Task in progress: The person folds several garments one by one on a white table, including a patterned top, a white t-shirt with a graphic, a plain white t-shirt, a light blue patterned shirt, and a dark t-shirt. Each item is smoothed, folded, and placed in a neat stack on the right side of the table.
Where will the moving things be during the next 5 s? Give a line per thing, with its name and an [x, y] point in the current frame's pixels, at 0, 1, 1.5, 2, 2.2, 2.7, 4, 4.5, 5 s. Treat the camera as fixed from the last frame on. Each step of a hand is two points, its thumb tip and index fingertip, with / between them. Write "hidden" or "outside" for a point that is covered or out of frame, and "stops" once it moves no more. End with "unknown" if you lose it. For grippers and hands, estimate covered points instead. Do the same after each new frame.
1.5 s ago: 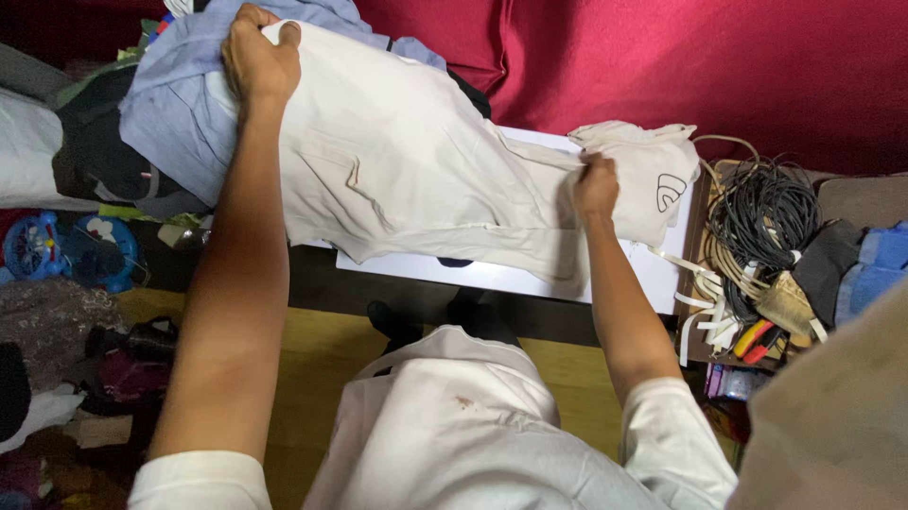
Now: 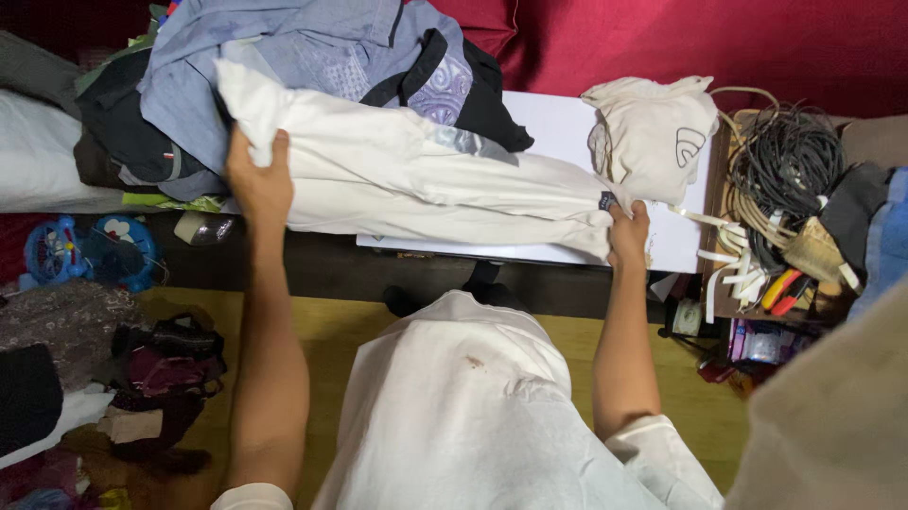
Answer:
white t-shirt with mountain graphic: [418, 177] [350, 96] [352, 95] [370, 97] [401, 94] [326, 87] [421, 183] [583, 281] [620, 242]
left hand: [284, 133]/[262, 116] [462, 108]/[482, 95] [396, 50]/[432, 46] [349, 83]/[375, 73] [394, 117]/[412, 80] [299, 98]/[331, 87] [339, 154]/[429, 135] [531, 237]/[596, 236] [512, 198]/[578, 202]
right hand: [611, 207]/[617, 201] [563, 125]/[574, 122] [475, 123]/[479, 118] [524, 114]/[550, 93] [536, 91]/[556, 71] [321, 120]/[327, 54] [405, 291]/[423, 237] [663, 280]/[615, 272] [672, 252]/[677, 228]

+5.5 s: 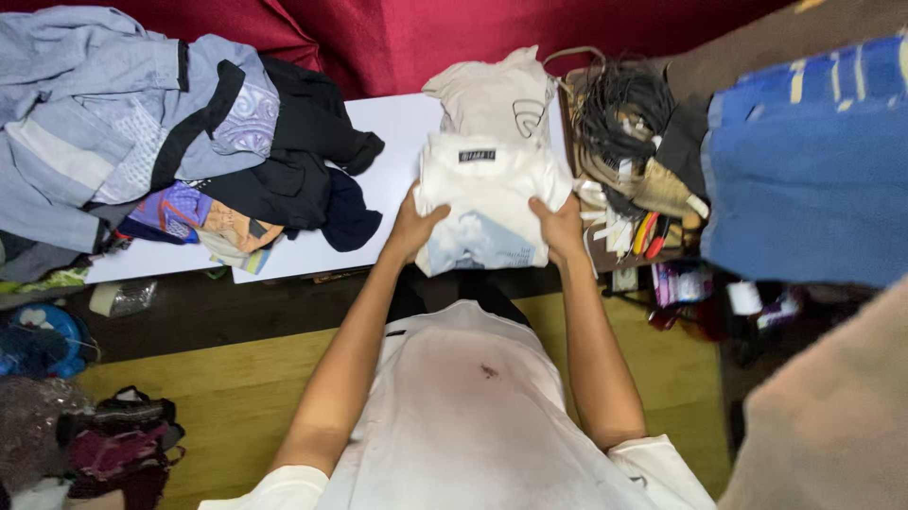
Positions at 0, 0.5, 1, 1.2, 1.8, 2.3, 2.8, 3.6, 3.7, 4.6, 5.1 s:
white t-shirt with mountain graphic: [482, 203] [494, 104] [388, 153] stops
light blue patterned shirt: [113, 113] [113, 113] [113, 113] [113, 113] [121, 112] [164, 124] [223, 123] [251, 150] [236, 147] [279, 167] [299, 194]
left hand: [447, 211]/[430, 180] [482, 154]/[465, 116] [400, 162]/[401, 156] [307, 200]/[309, 196] outside outside outside outside outside [159, 209]/[85, 163] [144, 257]/[134, 256]
right hand: [530, 201]/[539, 183] [500, 133]/[507, 94] [496, 154]/[497, 146] [457, 190]/[459, 190] [181, 180]/[167, 140] [217, 142]/[221, 143] [131, 227]/[94, 157] [285, 123]/[299, 98] [296, 146]/[315, 108] [286, 230]/[296, 210] [392, 213]/[427, 208]

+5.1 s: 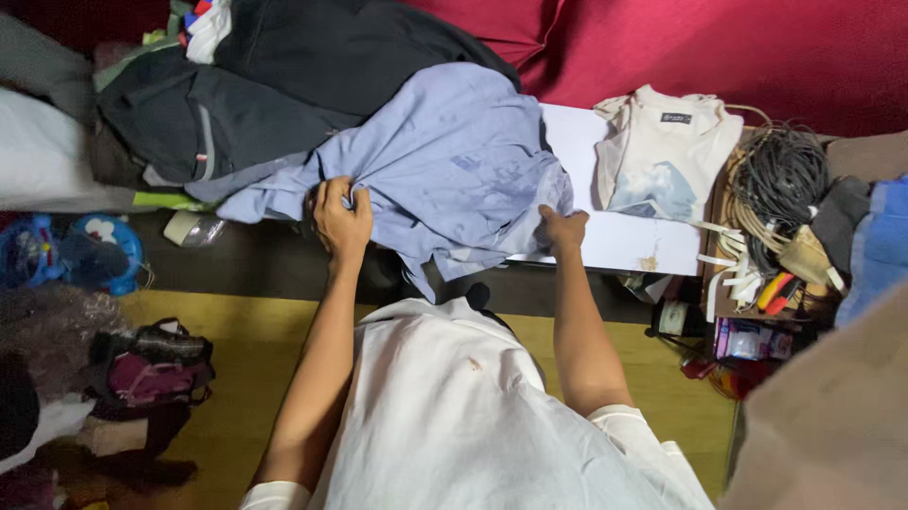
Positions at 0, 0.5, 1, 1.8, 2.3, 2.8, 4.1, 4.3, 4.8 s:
light blue patterned shirt: [433, 170] [469, 185] [470, 238] [476, 239] [513, 227] [490, 241] [409, 217] [444, 215] [479, 90]
left hand: [360, 188]/[350, 185] [492, 189]/[470, 156] [554, 260]/[560, 237] [403, 213]/[387, 204] [373, 207]/[348, 215] [471, 219]/[469, 195] [167, 164]/[180, 154] [195, 147]/[207, 143] outside
right hand: [543, 210]/[569, 215] [592, 210]/[607, 187] [656, 294]/[655, 269] [604, 215]/[620, 206] [652, 229]/[665, 231] [511, 218]/[532, 213] [589, 262]/[579, 249] [680, 239]/[668, 212] outside

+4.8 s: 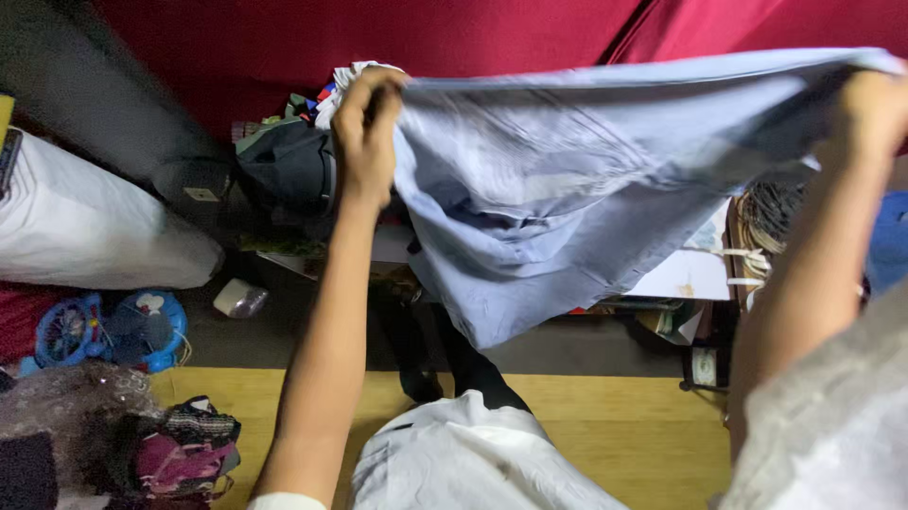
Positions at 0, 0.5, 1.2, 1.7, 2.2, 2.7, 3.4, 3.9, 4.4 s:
light blue patterned shirt: [567, 184] [486, 180] [486, 222] [482, 232] [494, 231] [497, 167] [469, 184] [486, 189] [491, 184]
left hand: [393, 103]/[402, 98] [321, 39]/[324, 37] [353, 214]/[363, 210] [379, 203]/[341, 186] [366, 177]/[352, 171] [322, 73]/[312, 71] [393, 145]/[374, 120] [412, 281]/[409, 286] [405, 263]/[419, 264]
right hand: [833, 94]/[829, 89] [643, 74]/[649, 75] [638, 197]/[640, 181] [581, 204]/[618, 185] [614, 201]/[648, 193] [699, 118]/[728, 111] [587, 173]/[598, 162] [560, 309]/[557, 309] [552, 281]/[544, 288]

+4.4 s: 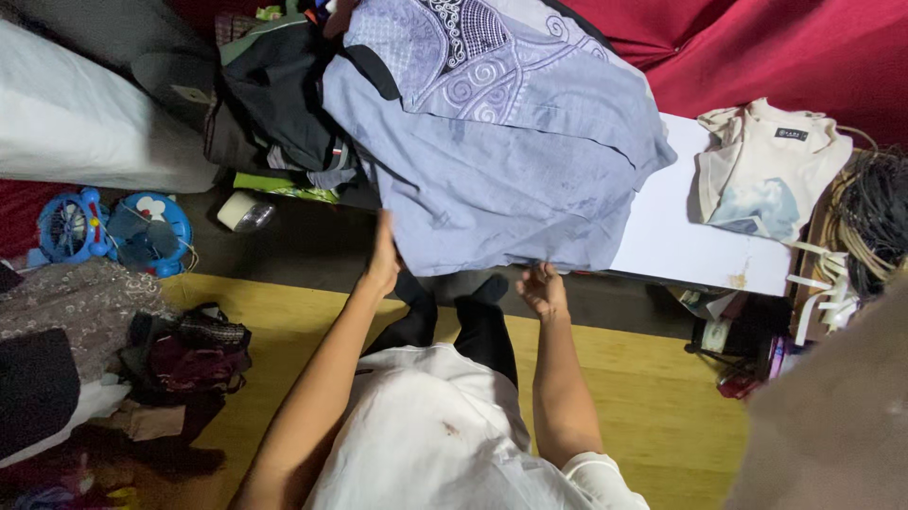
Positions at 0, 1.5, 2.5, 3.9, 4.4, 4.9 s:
light blue patterned shirt: [497, 135] [480, 151] [474, 115] [499, 149] [487, 140] [486, 145]
left hand: [385, 216]/[403, 214] [326, 221]/[330, 211] [396, 136]/[353, 111] [365, 99]/[348, 90] [360, 127]/[341, 110] [374, 243]/[338, 224]
right hand: [547, 252]/[537, 258] [611, 278]/[605, 272] [532, 204]/[601, 149] [702, 193]/[692, 195] [600, 179]/[617, 175] [586, 230]/[611, 221]

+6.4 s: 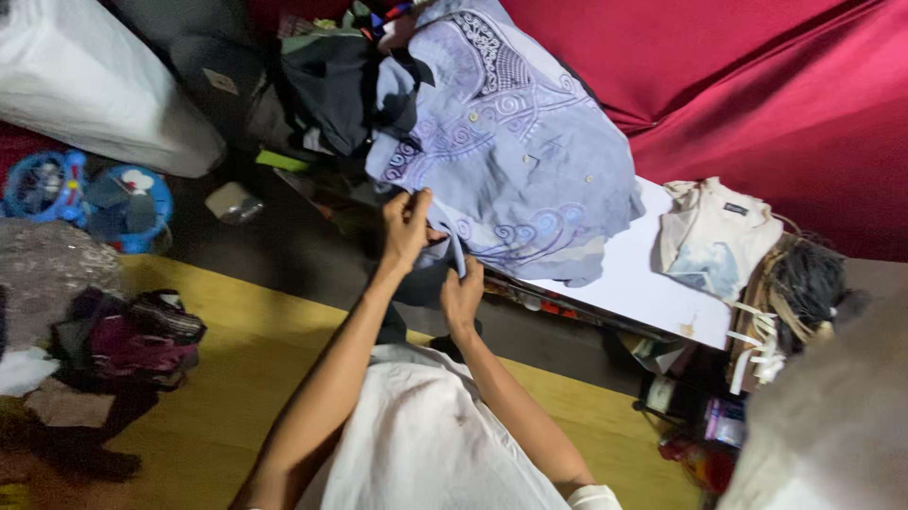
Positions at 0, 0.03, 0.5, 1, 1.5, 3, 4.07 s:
left hand: [430, 195]/[428, 215] [430, 192]/[425, 213] [465, 192]/[453, 220] [436, 166]/[416, 191] [414, 169]/[401, 187] [456, 8]/outside [355, 123]/[341, 112]
right hand: [455, 267]/[458, 262] [460, 268]/[463, 261] [441, 249]/[491, 230] [526, 267]/[530, 255] [561, 285]/[554, 275] [629, 158]/[644, 130] [649, 251]/[657, 239]

